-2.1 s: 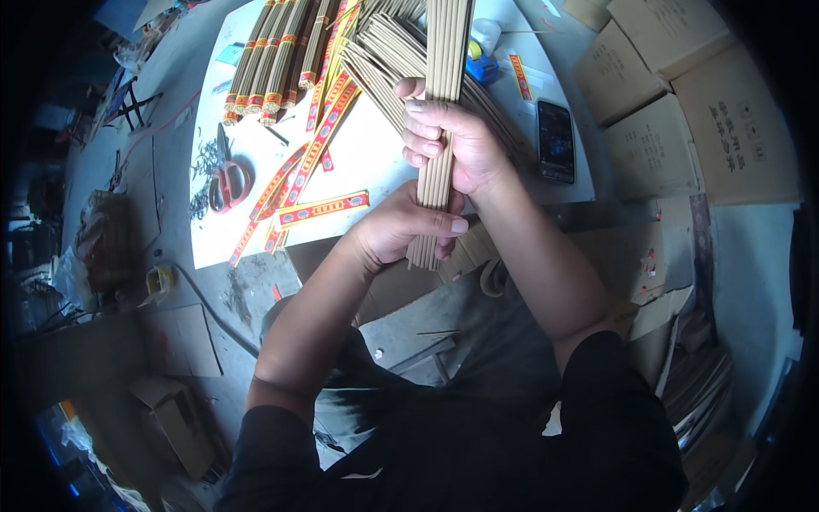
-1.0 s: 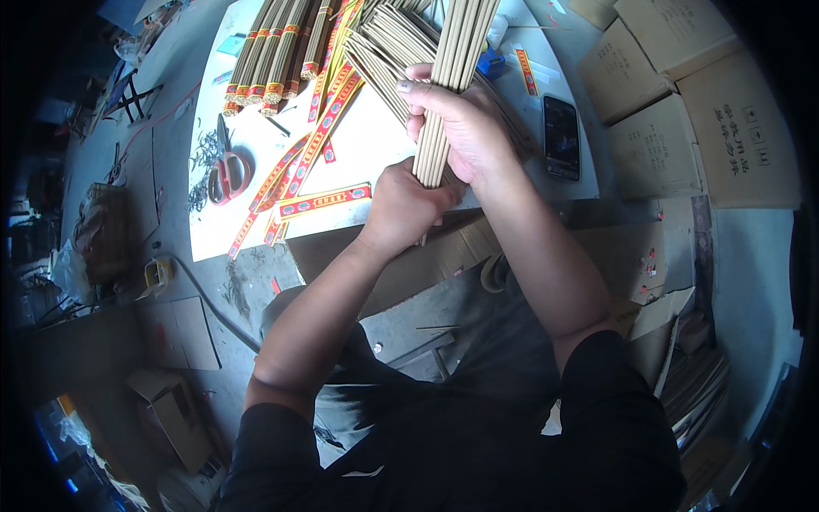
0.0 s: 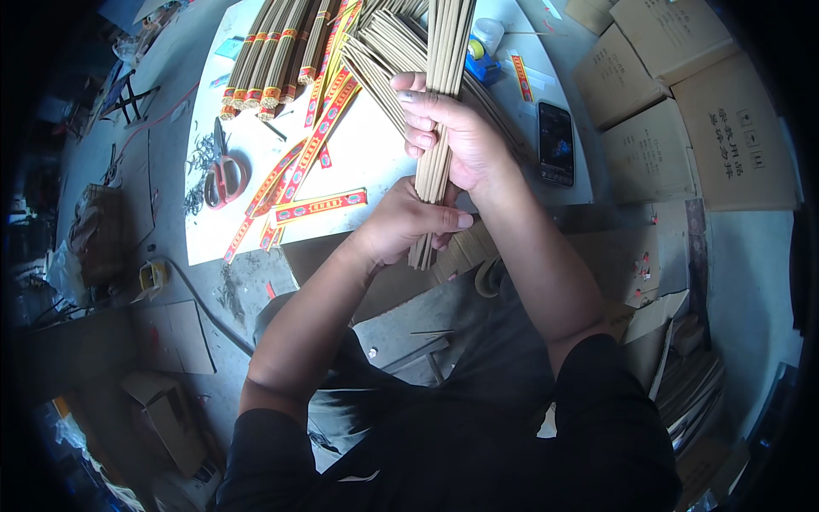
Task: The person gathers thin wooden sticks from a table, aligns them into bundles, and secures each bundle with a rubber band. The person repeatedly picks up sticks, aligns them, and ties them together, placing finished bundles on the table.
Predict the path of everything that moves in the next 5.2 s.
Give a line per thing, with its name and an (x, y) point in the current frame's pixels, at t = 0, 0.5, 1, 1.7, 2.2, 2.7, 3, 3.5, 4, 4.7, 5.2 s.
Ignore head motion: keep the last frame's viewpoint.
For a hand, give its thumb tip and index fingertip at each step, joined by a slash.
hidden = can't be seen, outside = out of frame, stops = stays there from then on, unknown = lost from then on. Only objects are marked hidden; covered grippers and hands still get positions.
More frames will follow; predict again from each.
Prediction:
bundle of thin wooden sticks: (439, 122) (425, 119) (373, 116) (366, 120) (409, 106) (420, 128) (444, 119) (428, 116) (439, 112) (442, 132) (429, 143)
left hand: (466, 212)/(459, 208) (458, 207)/(449, 194) (419, 169)/(414, 172) (402, 172)/(390, 181) (428, 187)/(427, 173) (439, 171)/(434, 152) (457, 215)/(446, 204) (447, 196)/(440, 191) (446, 192)/(438, 189) (446, 167)/(461, 192) (458, 201)/(454, 190)
right hand: (403, 98)/(396, 90) (396, 102)/(386, 92) (385, 143)/(394, 146) (461, 61)/(467, 59) (373, 99)/(378, 81) (373, 123)/(371, 102) (422, 87)/(401, 71) (400, 87)/(389, 73) (409, 86)/(400, 77) (409, 93)/(412, 86) (399, 92)/(402, 87)

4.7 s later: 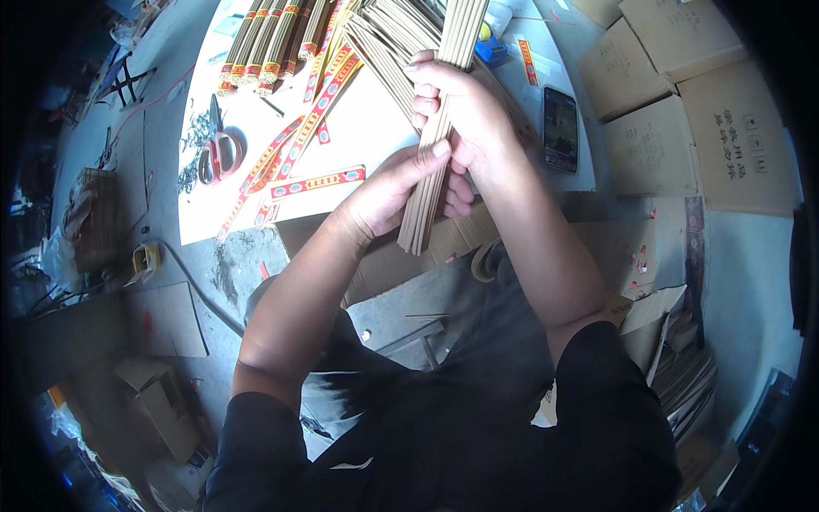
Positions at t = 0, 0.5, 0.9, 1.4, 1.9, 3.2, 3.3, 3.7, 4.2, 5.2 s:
bundle of thin wooden sticks: (444, 109) (430, 120) (447, 130) (410, 131) (438, 113) (248, 148) (249, 148) (248, 146) (208, 153) (207, 178)
single thin wooden stick: hidden hidden hidden hidden hidden (298, 176) (298, 175) (298, 174) (311, 170) (442, 264)
left hand: (447, 144)/(461, 171) (459, 179)/(455, 168) (447, 178)/(453, 185) (470, 164)/(414, 78) (406, 173)/(430, 149) (235, 110)/(242, 120) (234, 110)/(242, 118) (233, 111)/(241, 113) (191, 125)/(194, 139) (197, 148)/(196, 161)
right hand: (411, 67)/(414, 62) (400, 67)/(403, 62) (461, 37)/(456, 37) (490, 39)/(503, 69) (405, 59)/(394, 41) (343, 189)/(345, 181) (343, 190)/(345, 182) (344, 184)/(348, 181) (365, 186)/(364, 179) (470, 239)/(485, 246)

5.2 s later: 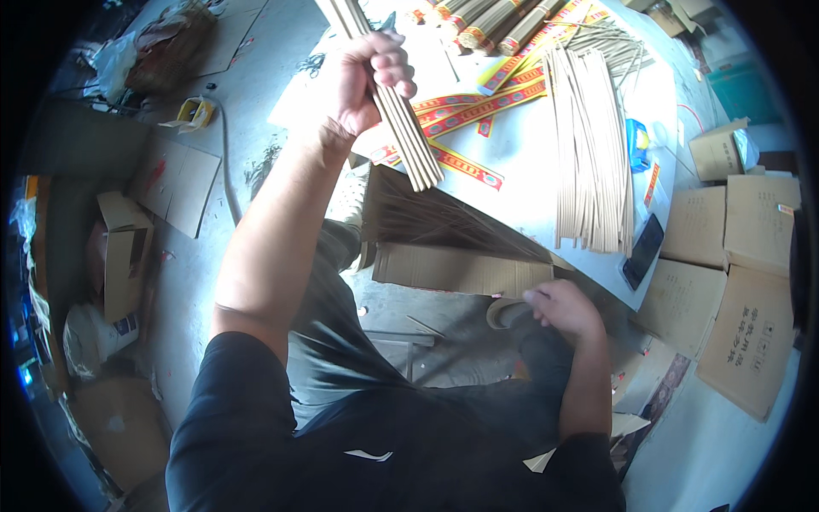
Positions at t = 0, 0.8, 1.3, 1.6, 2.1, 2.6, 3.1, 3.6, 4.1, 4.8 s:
bundle of thin wooden sticks: (377, 79) (612, 200) (604, 197) (577, 182) (548, 159) (538, 171) (550, 166) (559, 171) (594, 198) (592, 191)
single thin wooden stick: hidden hidden hidden hidden hidden hidden (631, 180) (624, 170) (638, 144) (638, 144)
left hand: (391, 45)/(380, 56) (543, 293)/(534, 279) (556, 269)/(542, 262) (545, 244)/(536, 237) (563, 217)/(535, 203) (559, 196)/(543, 196) (562, 221)/(540, 206) (564, 227)/(544, 214) (560, 265)/(551, 253) (555, 249)/(548, 243)
right hand: (531, 289)/(536, 302) (633, 148)/(626, 133) (629, 150)/(625, 134) (577, 149)/(579, 143) (635, 163)/(641, 167) (625, 186)/(626, 175) (629, 182)/(618, 169) (617, 169)/(615, 167) (616, 154)/(604, 131) (598, 156)/(595, 145)

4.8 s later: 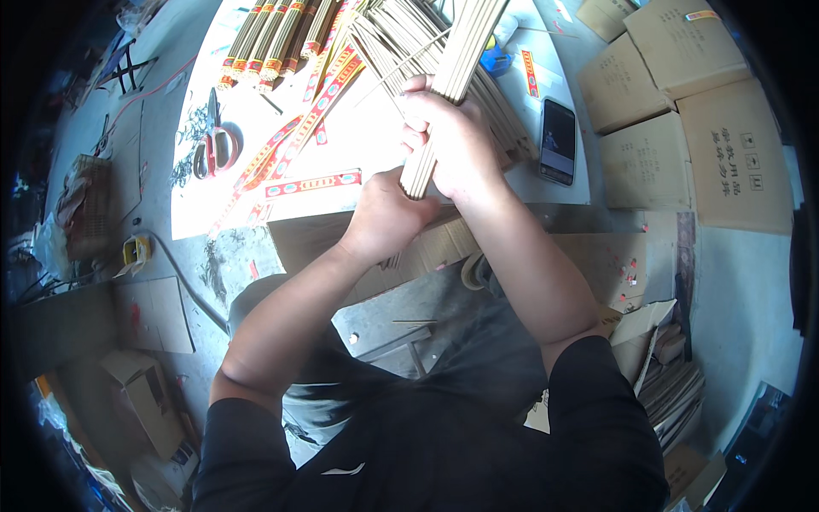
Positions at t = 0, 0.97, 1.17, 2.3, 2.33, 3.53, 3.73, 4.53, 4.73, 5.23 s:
bundle of thin wooden sticks: (435, 128) (440, 139) (436, 141) (435, 156) (434, 155) (162, 137) (213, 81) (447, 164) (438, 150) (388, 157)
left hand: (443, 203)/(431, 202) (451, 218)/(436, 214) (452, 222)/(434, 214) (432, 193)/(436, 228) (436, 200)/(436, 229) unknown
right hand: (410, 94)/(406, 85) (426, 86)/(411, 78) (420, 90)/(406, 80) (431, 89)/(421, 96) (431, 85)/(423, 92) (489, 50)/(429, 52) (573, 59)/(551, 50) (420, 135)/(391, 88) (405, 117)/(409, 98) (387, 83)/(403, 58)

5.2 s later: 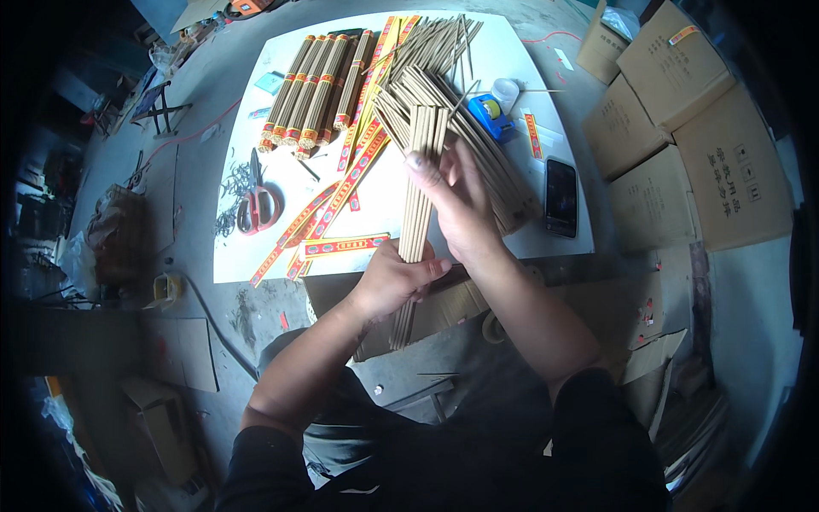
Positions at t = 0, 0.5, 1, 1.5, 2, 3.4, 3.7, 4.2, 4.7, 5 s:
bundle of thin wooden sticks: (415, 224) (402, 232) (399, 252) (335, 232) (368, 237) (397, 258) (357, 263) (319, 241) (357, 253) (370, 257)
single thin wooden stick: hidden (427, 197) (543, 170) (409, 242) hidden hidden hidden hidden hidden hidden
single thin wooden stick: hidden hidden hidden hidden hidden (459, 166) (546, 167) (518, 219) (417, 373) (417, 373)
left hand: (449, 261)/(433, 274) (419, 259)/(409, 270) (415, 288)/(399, 289) (373, 269)/(349, 267) (401, 296)/(380, 291) (413, 299)/(396, 298) (380, 301)/(364, 299) (351, 279)/(336, 278) (382, 299)/(361, 299) (392, 304)/(371, 302)
right hand: (412, 164)/(423, 140) (448, 142)/(449, 139) (679, 124)/(666, 112) (475, 163)/(476, 143) (380, 175)/(378, 151) (544, 101)/(532, 88) (709, 144)/(698, 125) (607, 119)/(605, 107) (433, 168)/(436, 131) (419, 168)/(416, 147)

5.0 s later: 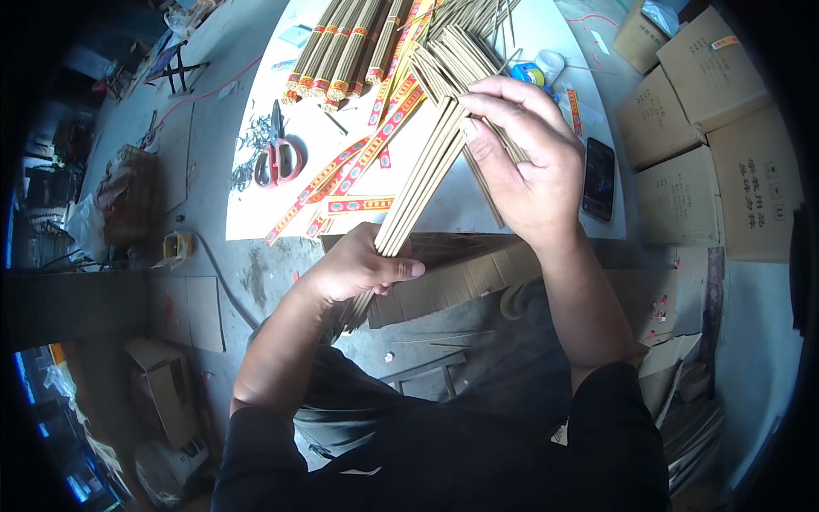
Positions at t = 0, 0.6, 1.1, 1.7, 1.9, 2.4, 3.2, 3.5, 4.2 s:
bundle of thin wooden sticks: (401, 218) (403, 226) (331, 221) (337, 229) (332, 224) (355, 222) (335, 226) (341, 229) (408, 208)
single thin wooden stick: (429, 343) (429, 343) (429, 343) (429, 343) (429, 343) (434, 337) (453, 361) (451, 265) hidden
single thin wooden stick: hidden (483, 158) (501, 201) (467, 338) (454, 348) (435, 343) (488, 340) (488, 240) hidden
left hand: (421, 270)/(398, 267) (417, 276)/(397, 266) (370, 239)/(354, 239) (374, 241)/(345, 246) (356, 240)/(334, 243) (374, 223)/(348, 229) (375, 241)/(360, 237) (379, 260)/(368, 256) (437, 254)/(416, 258)
right hand: (472, 123)/(471, 99) (584, 84)/(563, 75) (630, 152)/(621, 133) (472, 344)/(475, 341) (467, 338)/(471, 347) (462, 322)/(460, 330) (508, 325)/(506, 325) (503, 246)/(500, 247) (433, 153)/(445, 137)

